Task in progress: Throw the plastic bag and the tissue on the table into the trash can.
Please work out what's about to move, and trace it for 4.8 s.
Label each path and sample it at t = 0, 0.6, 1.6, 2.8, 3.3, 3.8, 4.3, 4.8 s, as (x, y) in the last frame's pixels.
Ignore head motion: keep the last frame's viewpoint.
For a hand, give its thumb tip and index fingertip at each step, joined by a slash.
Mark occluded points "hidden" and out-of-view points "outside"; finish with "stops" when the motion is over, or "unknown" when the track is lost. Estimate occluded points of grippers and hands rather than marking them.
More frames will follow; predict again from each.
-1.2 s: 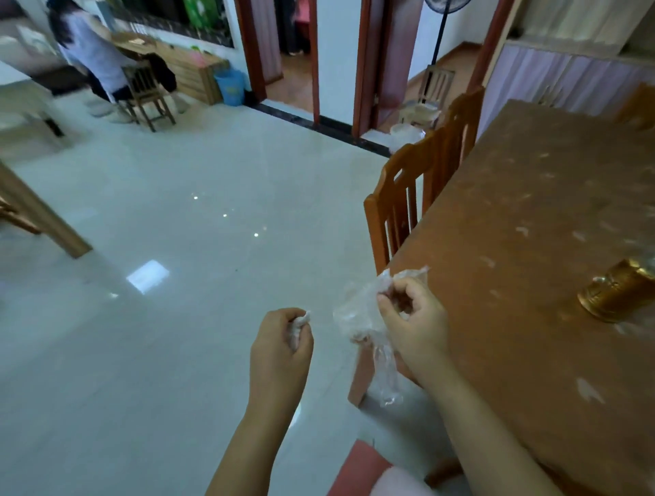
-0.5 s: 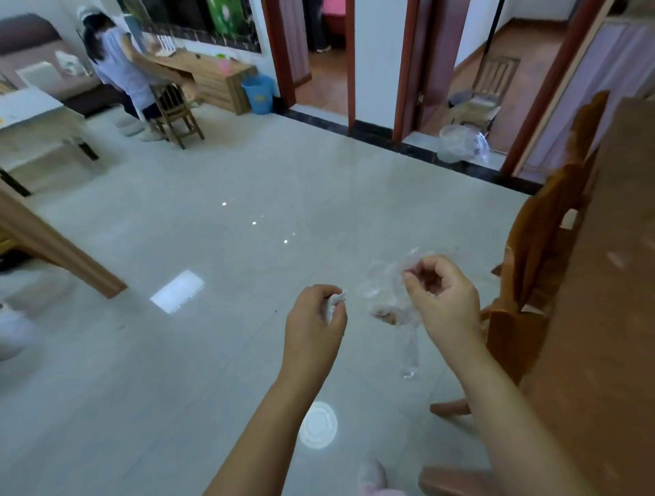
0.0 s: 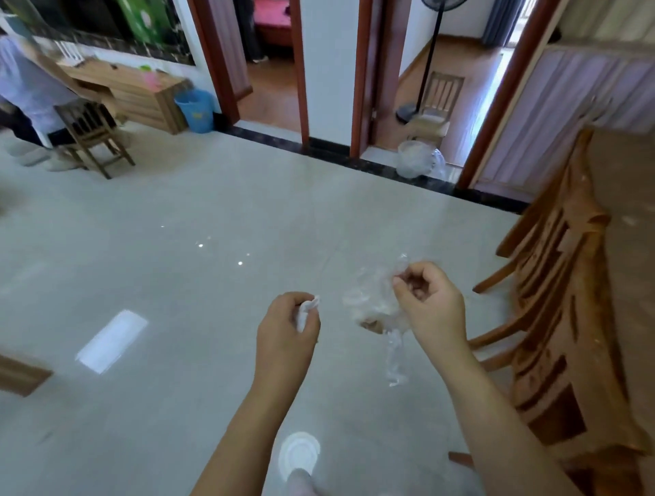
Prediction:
translucent plastic bag: (377, 300) (418, 174) (452, 69) (605, 41) outside outside outside outside
crumpled white tissue: (306, 311) (384, 159) (435, 54) (594, 18) outside outside outside outside
left hand: (315, 302)/(318, 305) (392, 155)/(393, 156) (439, 55)/(442, 49) (596, 22)/(601, 15) outside outside outside outside
right hand: (393, 281)/(398, 284) (434, 157)/(436, 152) (465, 54)/(465, 52) (619, 24)/(618, 23) outside outside outside outside

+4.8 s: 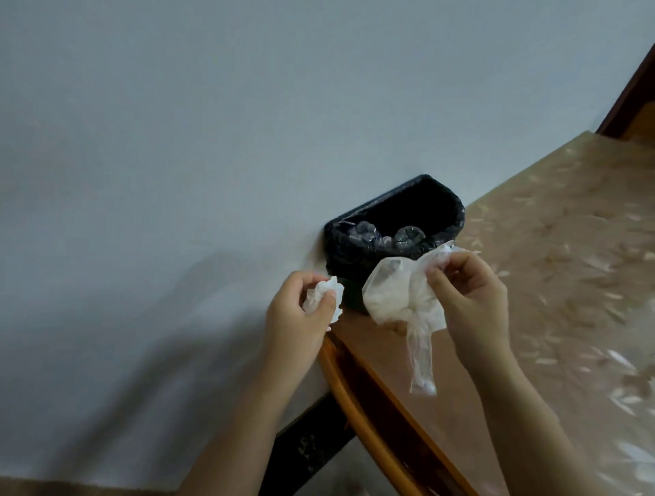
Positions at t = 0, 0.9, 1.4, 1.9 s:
translucent plastic bag: (401, 291) (425, 186) (425, 209) (425, 209)
crumpled white tissue: (325, 298) (352, 205) (373, 204) (395, 222)
left hand: (331, 289)/(334, 282) (359, 202)/(358, 193) (383, 201)/(382, 195) (408, 219)/(400, 200)
right hand: (429, 269)/(430, 269) (444, 151)/(443, 150) (441, 212)/(442, 203) (446, 236)/(448, 228)

